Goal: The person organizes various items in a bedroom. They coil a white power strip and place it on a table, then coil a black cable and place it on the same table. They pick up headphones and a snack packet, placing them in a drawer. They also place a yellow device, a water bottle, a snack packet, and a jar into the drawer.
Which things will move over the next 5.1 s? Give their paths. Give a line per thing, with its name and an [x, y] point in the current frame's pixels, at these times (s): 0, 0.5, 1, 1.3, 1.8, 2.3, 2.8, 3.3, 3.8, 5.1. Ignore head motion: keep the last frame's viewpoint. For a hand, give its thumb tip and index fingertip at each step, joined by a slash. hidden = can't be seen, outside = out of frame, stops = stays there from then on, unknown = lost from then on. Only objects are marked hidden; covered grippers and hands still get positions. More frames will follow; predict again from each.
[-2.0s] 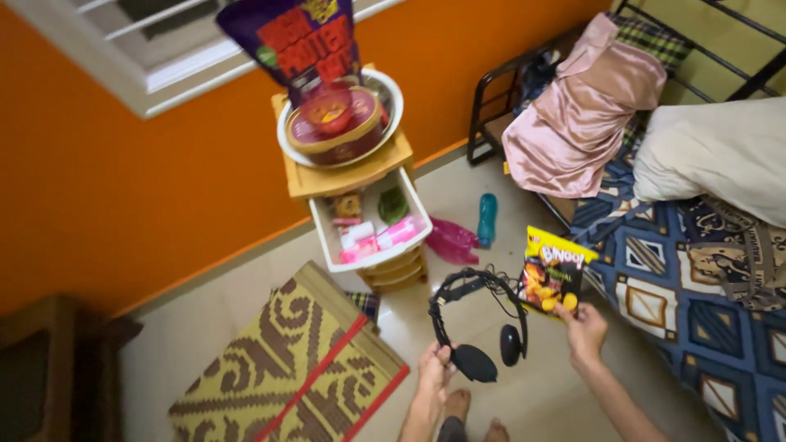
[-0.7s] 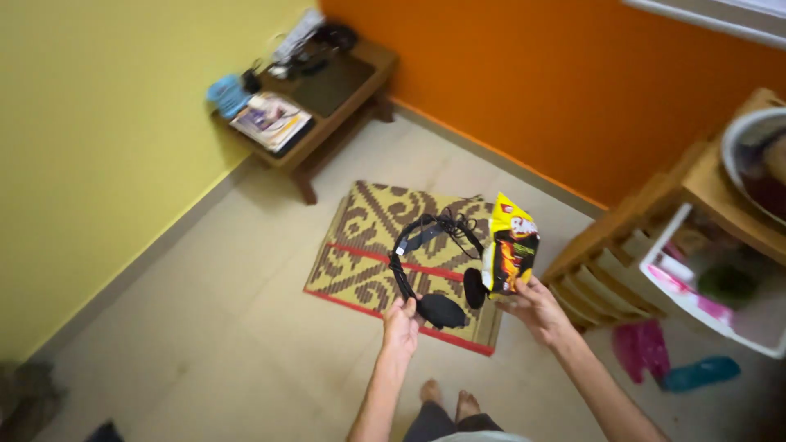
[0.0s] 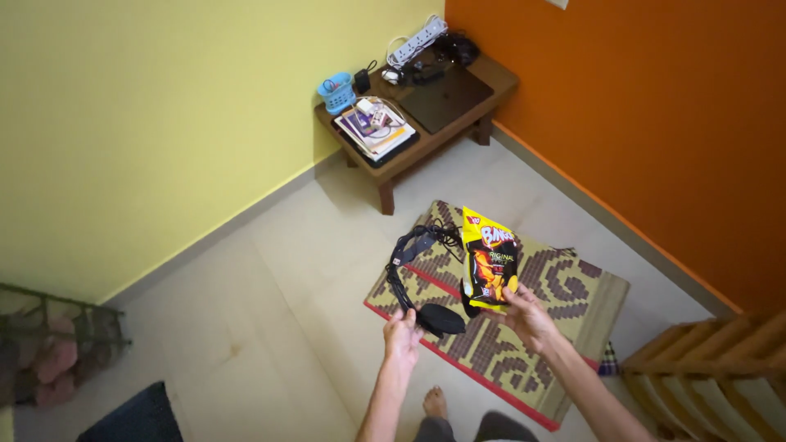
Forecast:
black headphones: [427, 277] [423, 203] [427, 139] [433, 113] [426, 90] [424, 100] [421, 100] [421, 100] hidden hidden
yellow and black Bingo snack packet: [490, 260] [474, 176] [465, 103] [466, 81] [454, 68] [444, 71] [447, 74] [470, 77] [526, 149] outside
left hand: [412, 311]/[416, 306] [409, 228]/[411, 227] [413, 162]/[417, 159] [422, 134]/[424, 133] [421, 106]/[423, 105] [417, 114]/[415, 118] [422, 88]/[431, 101] [453, 82]/[454, 87] [506, 145]/[510, 152] [723, 437]/[721, 440]
right hand: [504, 287]/[497, 281] [485, 196]/[481, 195] [475, 116]/[472, 119] [477, 92]/[473, 95] [462, 75]/[463, 81] [455, 77]/[457, 81] [457, 83]/[462, 87] [477, 86]/[486, 90] [516, 159]/[529, 169] outside

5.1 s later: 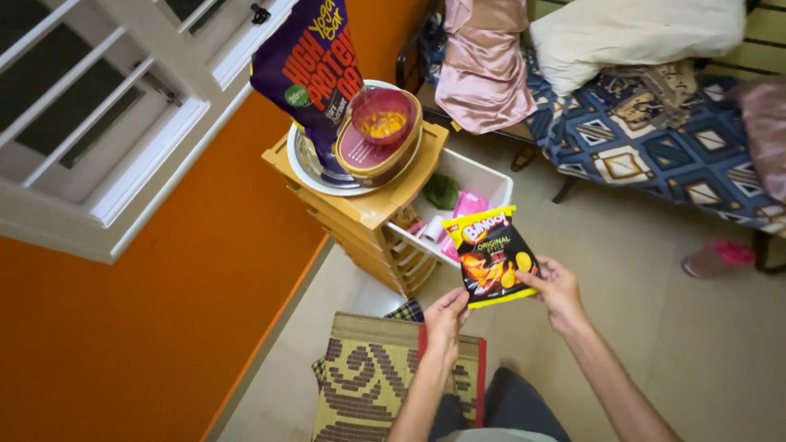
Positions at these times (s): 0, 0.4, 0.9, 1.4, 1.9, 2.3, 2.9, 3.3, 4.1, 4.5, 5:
yellow and black Bingo snack packet: [493, 257] [444, 223] [424, 232] [414, 234] [453, 210] [488, 192] [535, 208] [515, 233] [515, 243] [523, 243] [460, 259]
white plastic drawer with pink items: [452, 206] [452, 206] [462, 201] [464, 202] [457, 206] [454, 212] [443, 201] [427, 189] [425, 196] stops
white plastic drawer with steel jar and bottle: hidden hidden hidden hidden hidden hidden hidden hidden [437, 234] [452, 257] [463, 257]
left hand: [463, 295]/[463, 290] [459, 277]/[461, 276] [459, 272]/[460, 271] [462, 272]/[461, 272] [463, 272]/[463, 272] [462, 274]/[460, 275] [422, 253]/[419, 254] [393, 235]/[390, 235] [431, 264]/[427, 261] [475, 306]/[472, 299] [494, 313]/[483, 307]
right hand: [520, 274]/[525, 260] [472, 218]/[472, 203] [443, 217]/[439, 209] [430, 214]/[428, 201] [476, 187]/[472, 182] [521, 169]/[515, 166] [565, 196]/[560, 194] [545, 220]/[541, 220] [542, 233]/[538, 232] [549, 232]/[545, 231] [490, 243]/[485, 239]

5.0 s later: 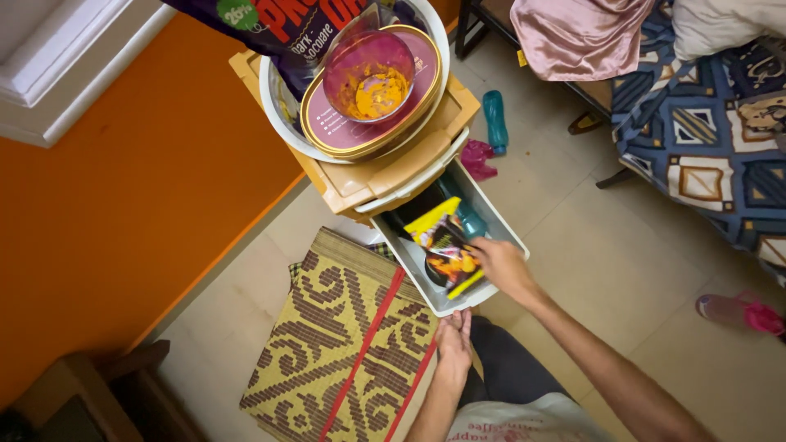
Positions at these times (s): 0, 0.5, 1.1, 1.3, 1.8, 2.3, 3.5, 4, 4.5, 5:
yellow and black Bingo snack packet: [445, 246] [404, 225] [401, 218] [408, 214] stops
white plastic drawer with steel jar and bottle: [450, 243] [448, 239] [445, 233] stops
left hand: [459, 312]/[451, 299] [449, 306]/[449, 300] [443, 299]/[445, 295] [440, 296]/[441, 289] [435, 287]/[438, 279] [438, 291]/[445, 286] [601, 265]/[600, 258] [588, 208]/[588, 205] [536, 186]/[538, 184] [490, 168]/[492, 167]
right hand: [476, 254]/[472, 247] [425, 214]/[417, 205] [416, 208]/[413, 196] [428, 211]/[432, 198] [472, 261]/[481, 249] [481, 261]/[490, 248] [663, 252]/[656, 245] [646, 194]/[639, 190] [594, 170]/[591, 169] [554, 160]/[556, 159]

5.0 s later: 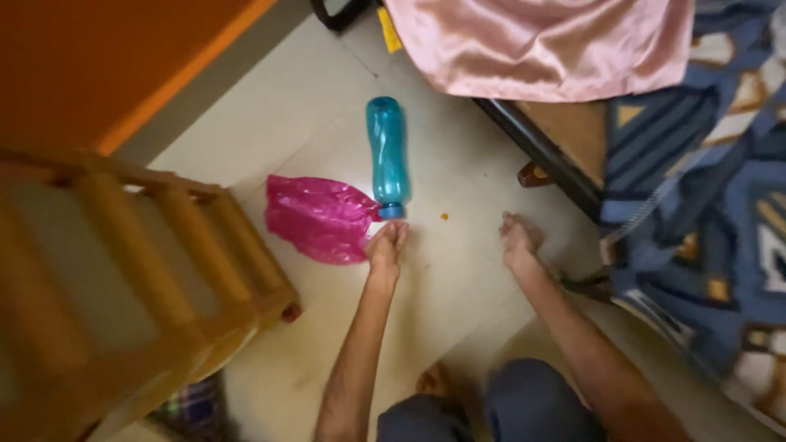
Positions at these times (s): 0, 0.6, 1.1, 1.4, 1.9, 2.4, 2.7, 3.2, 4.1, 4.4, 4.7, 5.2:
brown honey bottle with yellow cap: [534, 176] [513, 189] [502, 197] [498, 224] outside hidden hidden hidden outside outside outside outside
left hand: [391, 225]/[395, 222] [498, 166]/[497, 165] [479, 198]/[473, 197] [465, 226]/[463, 233] outside/[538, 422] outside unknown
right hand: [506, 212]/[509, 209] [540, 211]/[541, 210] [509, 187]/[511, 187] [491, 215]/[496, 219] [605, 393]/[608, 371] unknown

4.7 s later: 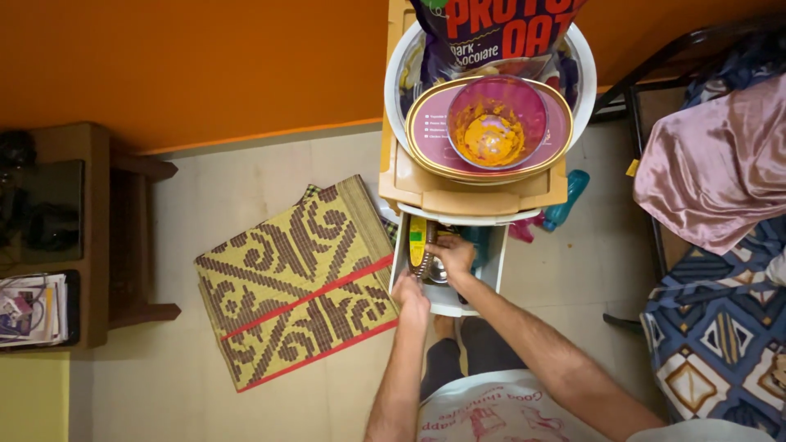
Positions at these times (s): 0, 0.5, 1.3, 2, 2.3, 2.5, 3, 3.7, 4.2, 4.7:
brown honey bottle with yellow cap: [420, 244] [423, 253] [448, 260] stops
teal water bottle with blue cap: [566, 200] [566, 200] [566, 200] [566, 200] [566, 200] [566, 200] [566, 200] [566, 200] [571, 197] [582, 229]
left hand: [413, 273]/[409, 262] [410, 283]/[408, 275] [448, 298]/[449, 284] [571, 322]/[569, 306] [613, 328]/[612, 314] [622, 313]/[622, 301] [586, 266]/[586, 263] [535, 241]/[536, 237] [545, 231]/[544, 228] [564, 260]/[563, 256]
right hand: [427, 246]/[437, 238] [435, 259]/[442, 250] [485, 294]/[487, 287] [632, 335]/[629, 326] [683, 334]/[678, 325] [695, 323]/[688, 315] [649, 274]/[646, 272] [569, 237]/[569, 237] [554, 231]/[554, 233] [572, 258]/[566, 259]

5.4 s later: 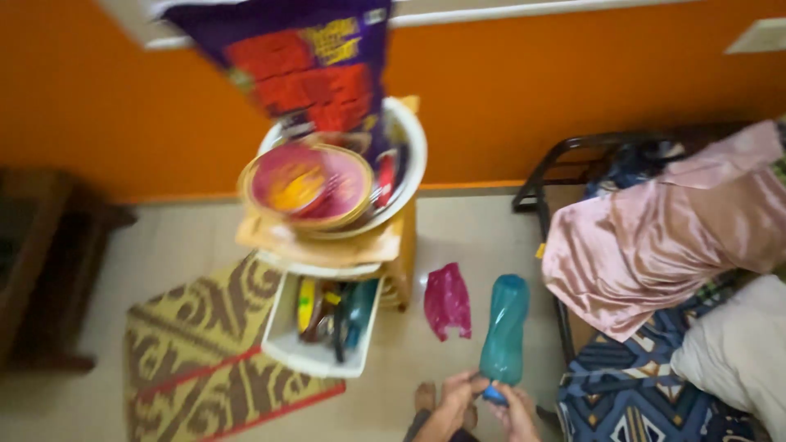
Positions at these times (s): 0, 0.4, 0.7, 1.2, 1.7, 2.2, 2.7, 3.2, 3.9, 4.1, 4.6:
white plastic drawer with steel jar and bottle: [322, 322] [322, 322] [322, 322] [322, 322] [311, 336] [332, 318] [334, 307] [334, 296] hidden hidden hidden
white plastic drawer, initially empty: hidden hidden hidden hidden hidden hidden hidden hidden [347, 298] [349, 319] [341, 349]
teal water bottle with blue cap: [505, 335] [458, 349] [422, 360] [361, 380] [353, 396] [343, 378] [354, 384] [380, 389] [400, 403] [378, 394] [346, 375]
left hand: [488, 376]/[487, 364] [442, 407]/[441, 391] [399, 421]/[403, 405] [325, 441]/[334, 425] [308, 380]/[316, 377] [334, 359]/[342, 357] [334, 329]/[340, 327] [340, 299]/[340, 288] [347, 303]/[344, 295] [342, 342]/[341, 333] [322, 410]/[323, 401]
right hand: [495, 377]/[490, 378] [454, 405]/[461, 406] [412, 421]/[421, 422] outside outside outside outside outside outside outside [342, 420]/[360, 421]

